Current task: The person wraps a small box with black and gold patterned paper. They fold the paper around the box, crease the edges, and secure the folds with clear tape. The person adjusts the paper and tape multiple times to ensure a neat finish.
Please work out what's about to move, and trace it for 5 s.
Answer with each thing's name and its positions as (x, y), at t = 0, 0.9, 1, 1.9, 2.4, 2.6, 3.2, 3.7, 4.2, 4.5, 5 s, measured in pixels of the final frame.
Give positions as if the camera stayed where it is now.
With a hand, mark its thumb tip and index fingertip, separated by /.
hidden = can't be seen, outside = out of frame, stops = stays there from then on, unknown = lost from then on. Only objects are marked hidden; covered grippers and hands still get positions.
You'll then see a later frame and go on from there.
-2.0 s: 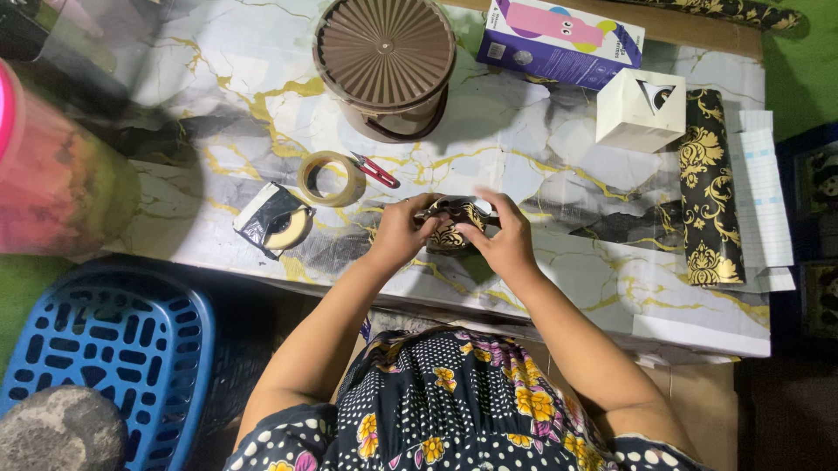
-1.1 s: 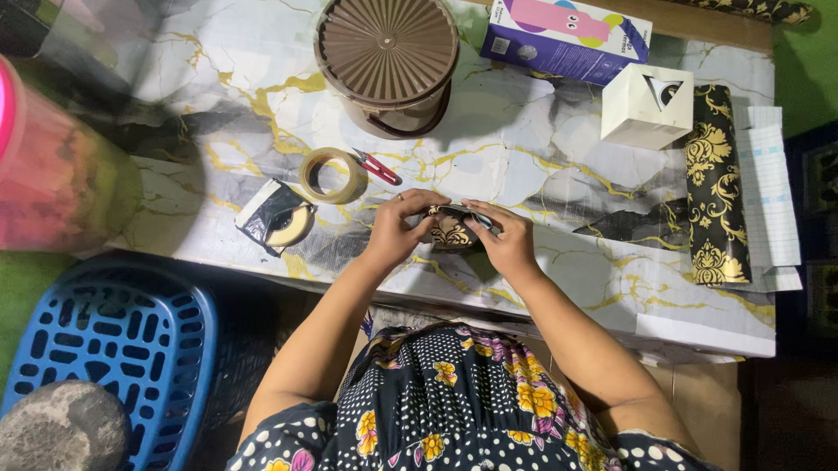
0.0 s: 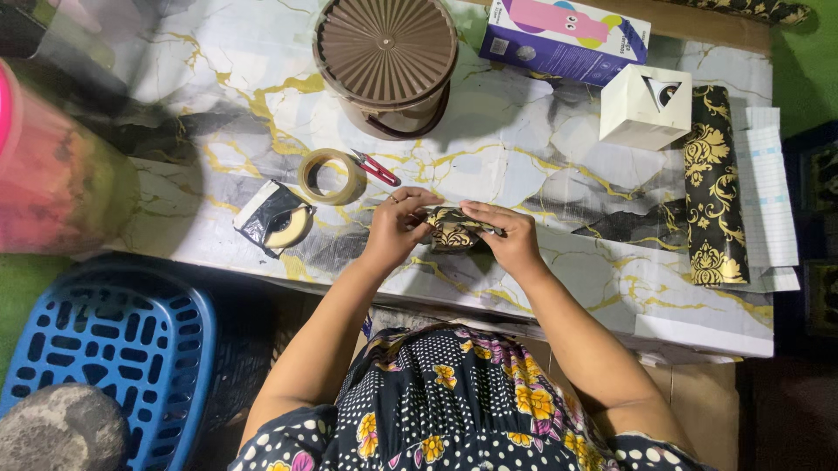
left hand: (424, 228)/(439, 202) (423, 229)/(440, 211) (423, 229)/(441, 214) (435, 235)/(447, 207) (441, 231)/(451, 217) (438, 231)/(446, 210) (430, 227)/(446, 206) (415, 208)/(427, 210) (443, 219)/(434, 225) stops
right hand: (476, 232)/(465, 208) (486, 230)/(471, 217) (487, 231)/(471, 221) (474, 236)/(461, 208) (473, 233)/(460, 218) (478, 235)/(463, 217) (467, 232)/(456, 214) (477, 240)/(454, 219) (484, 245)/(467, 225) (494, 230)/(482, 218) (469, 214)/(474, 224)

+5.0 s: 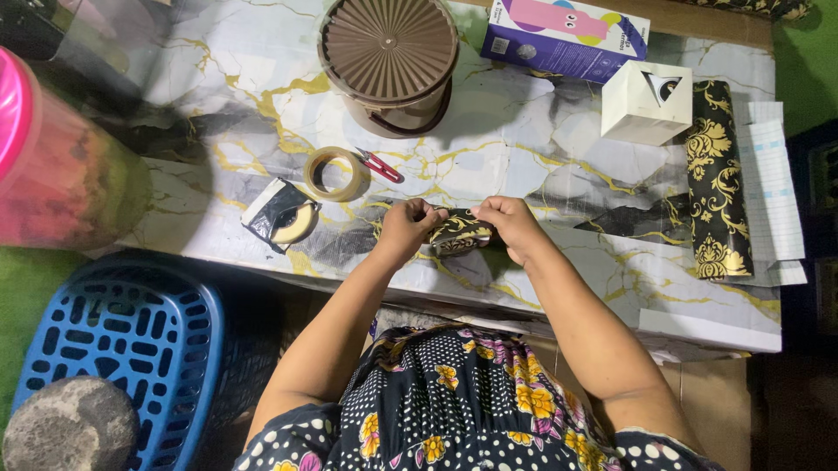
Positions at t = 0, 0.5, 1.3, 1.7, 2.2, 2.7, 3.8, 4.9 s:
left hand: (443, 213)/(435, 221) (443, 210)/(438, 226) (429, 207)/(439, 214) (444, 238)/(451, 211) (431, 236)/(446, 211) (429, 228)/(440, 230) (457, 215)/(448, 210) (469, 251)/(486, 229)
right hand: (473, 210)/(478, 220) (469, 213)/(475, 226) (480, 211)/(479, 222) (474, 243)/(469, 217) (475, 236)/(466, 220) (480, 243)/(470, 238) (493, 242)/(492, 221) (496, 232)/(489, 230)

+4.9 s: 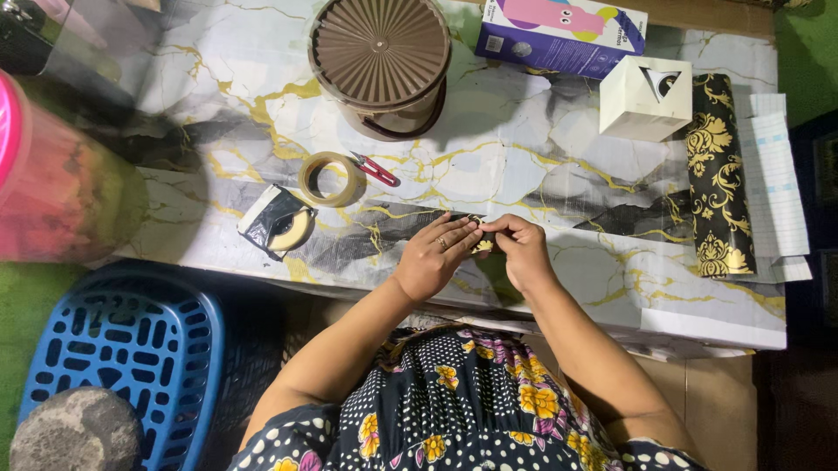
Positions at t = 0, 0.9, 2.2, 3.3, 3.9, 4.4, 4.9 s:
small box wrapped in black and gold paper: (467, 235) (467, 235) (456, 239) (453, 241) stops
left hand: (463, 252)/(480, 230) (459, 256)/(480, 234) (431, 262)/(448, 245) (433, 252)/(439, 225) (434, 240)/(434, 229) (437, 235)/(441, 216) (437, 238)/(444, 224)
right hand: (491, 232)/(484, 230) (490, 220)/(486, 225) (463, 236)/(452, 213) (454, 241)/(452, 210) (456, 252)/(452, 226) (453, 238)/(454, 219) (466, 237)/(458, 221)

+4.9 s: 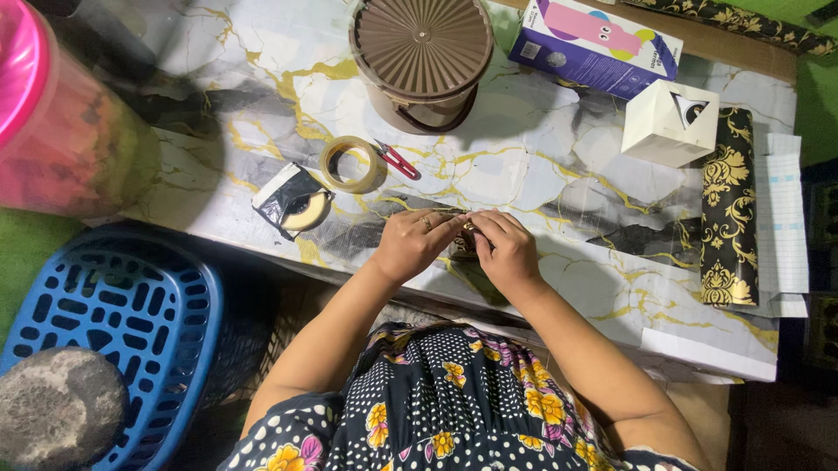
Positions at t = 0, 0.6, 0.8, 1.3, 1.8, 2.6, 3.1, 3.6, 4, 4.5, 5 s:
left hand: (455, 230)/(464, 217) (456, 237)/(444, 225) (448, 229)/(449, 231) (450, 217)/(446, 235) (454, 225)/(445, 229) (438, 239)/(446, 226) (450, 231)/(446, 220) (447, 226)/(447, 213) (451, 226)/(452, 212) (437, 223)/(447, 204) (443, 218)/(439, 229)
right hand: (480, 234)/(475, 216) (480, 236)/(469, 217) (488, 243)/(467, 218) (489, 246)/(466, 223) (476, 258)/(461, 226) (466, 258)/(463, 225) (476, 236)/(468, 215) (474, 243)/(462, 217) (473, 235)/(464, 209) (466, 248)/(455, 220) (463, 252)/(452, 225)

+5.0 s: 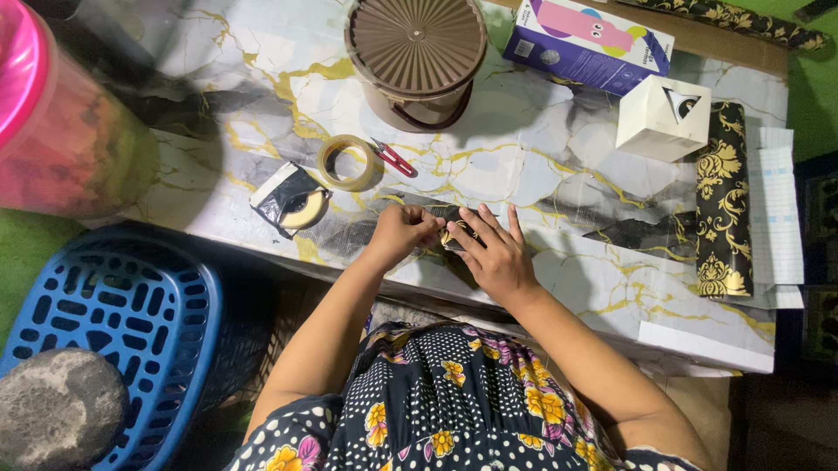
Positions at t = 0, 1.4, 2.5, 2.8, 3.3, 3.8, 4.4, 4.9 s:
left hand: (441, 219)/(437, 231) (445, 223)/(445, 215) (441, 221)/(432, 231) (454, 228)/(447, 220) (450, 217)/(443, 212) (443, 221)/(449, 203) (428, 221)/(438, 209) (436, 225)/(435, 212)
right hand: (461, 253)/(449, 226) (468, 236)/(459, 210) (457, 252)/(451, 221) (478, 219)/(470, 206) (475, 221)/(480, 218) (472, 231)/(472, 229) (471, 237)/(469, 237) (467, 234)/(464, 225)

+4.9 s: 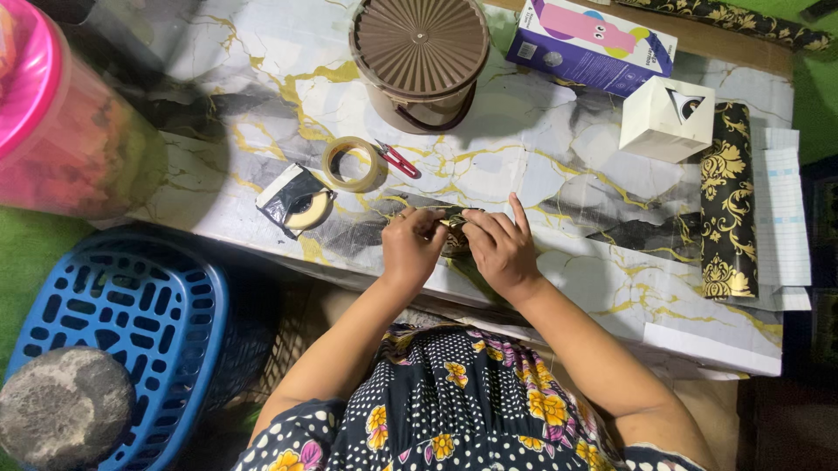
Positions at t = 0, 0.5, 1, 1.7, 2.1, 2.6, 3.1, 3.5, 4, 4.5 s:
small box wrapped in black and gold paper: (457, 232) (458, 230) (458, 228) (451, 238) (452, 240) (452, 240) (449, 241) (451, 239) (459, 239) (474, 237)
left hand: (440, 226)/(439, 213) (430, 221)/(434, 212) (429, 216)/(430, 208) (435, 226)/(433, 237) (435, 234)/(423, 249) (430, 237)/(417, 246) (422, 243)/(424, 248) (415, 234)/(423, 243) (450, 230)/(456, 212) (460, 237)/(479, 221)
right hand: (472, 235)/(468, 226) (467, 240)/(466, 240) (470, 244)/(472, 247) (464, 262)/(445, 218) (469, 259)/(447, 221) (467, 260)/(446, 222) (467, 262)/(448, 222) (465, 264)/(446, 221) (471, 266)/(455, 232) (488, 225)/(486, 227)

